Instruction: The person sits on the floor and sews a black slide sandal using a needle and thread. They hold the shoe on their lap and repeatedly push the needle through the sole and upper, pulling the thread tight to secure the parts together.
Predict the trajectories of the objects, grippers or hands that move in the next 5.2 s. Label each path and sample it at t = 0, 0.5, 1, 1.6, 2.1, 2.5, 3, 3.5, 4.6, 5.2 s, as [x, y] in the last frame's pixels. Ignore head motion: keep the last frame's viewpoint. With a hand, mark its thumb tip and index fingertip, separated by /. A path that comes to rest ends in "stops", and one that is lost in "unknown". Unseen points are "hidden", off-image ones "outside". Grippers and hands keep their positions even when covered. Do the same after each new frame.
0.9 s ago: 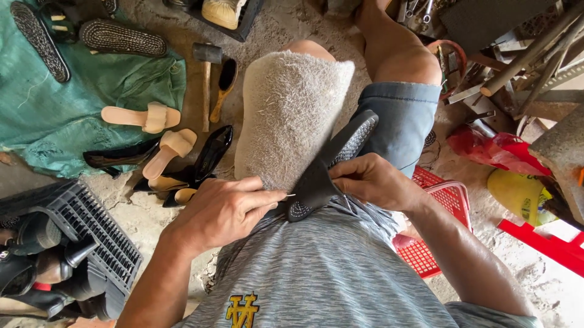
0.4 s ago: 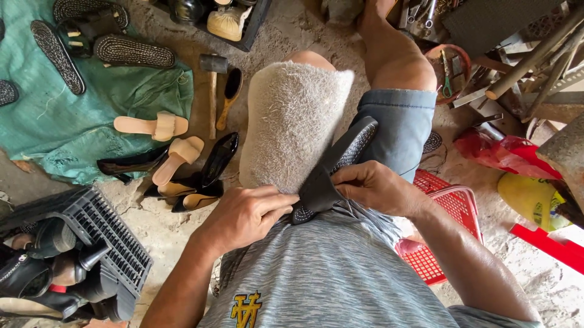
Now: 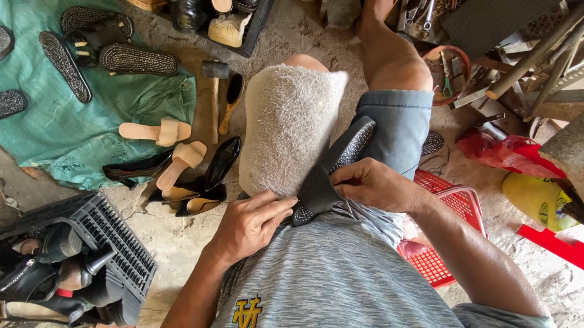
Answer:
sewing needle awl: [291, 202] [290, 203] [286, 200] [275, 197] [281, 195] [279, 194] [263, 205] [273, 206] [252, 208] [278, 216]
left hand: [289, 213]/[300, 202] [292, 213]/[299, 201] [280, 208]/[284, 200] [287, 205]/[259, 203] [292, 199]/[267, 201] [288, 201]/[255, 200] [272, 217]/[243, 211] [282, 211]/[280, 202] [262, 215]/[241, 215] [279, 205]/[283, 191]
right hand: [331, 190]/[316, 185] [331, 189]/[318, 187] [346, 178]/[331, 175] [339, 173]/[331, 176] [341, 174]/[337, 172] [340, 174]/[338, 169] [368, 162]/[358, 153] [321, 200]/[335, 154] [356, 187]/[370, 184] [419, 145]/[426, 141]

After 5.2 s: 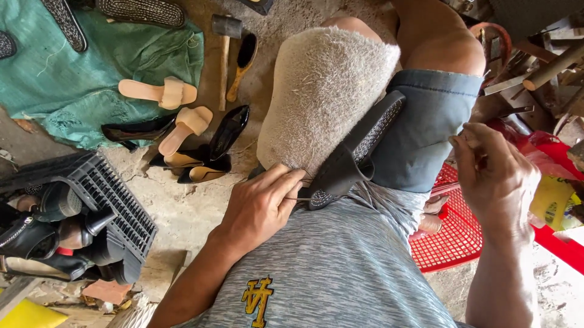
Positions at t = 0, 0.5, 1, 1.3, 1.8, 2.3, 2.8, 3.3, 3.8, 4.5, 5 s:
black slide sandal: [355, 150] [354, 150] [353, 150] [353, 150] [352, 151] [354, 151] [355, 149] [355, 150] [356, 147] [366, 161] [416, 172]
sewing needle awl: [296, 199] [297, 189] [292, 185] [298, 192] [286, 202] [295, 203] [295, 203] [300, 208] [308, 208] [302, 219] [334, 235]
left hand: [297, 186]/[303, 172] [304, 189]/[306, 188] [305, 190]/[305, 186] [291, 199]/[291, 202] [295, 201]/[298, 175] [301, 196]/[306, 187] [311, 197]/[308, 186] [309, 198]/[296, 206] [318, 196]/[302, 207] [323, 217]/[323, 185] [361, 229]/[365, 198]
right hand: [458, 136]/[467, 132] [383, 167]/[390, 171] [469, 130]/[471, 164] [476, 153]/[473, 179] [380, 169]/[373, 157] [370, 170]/[388, 166] [363, 165]/[392, 165] [362, 165]/[397, 167] [373, 154]/[408, 173] [361, 204]/[360, 204] [415, 204]/[401, 211]

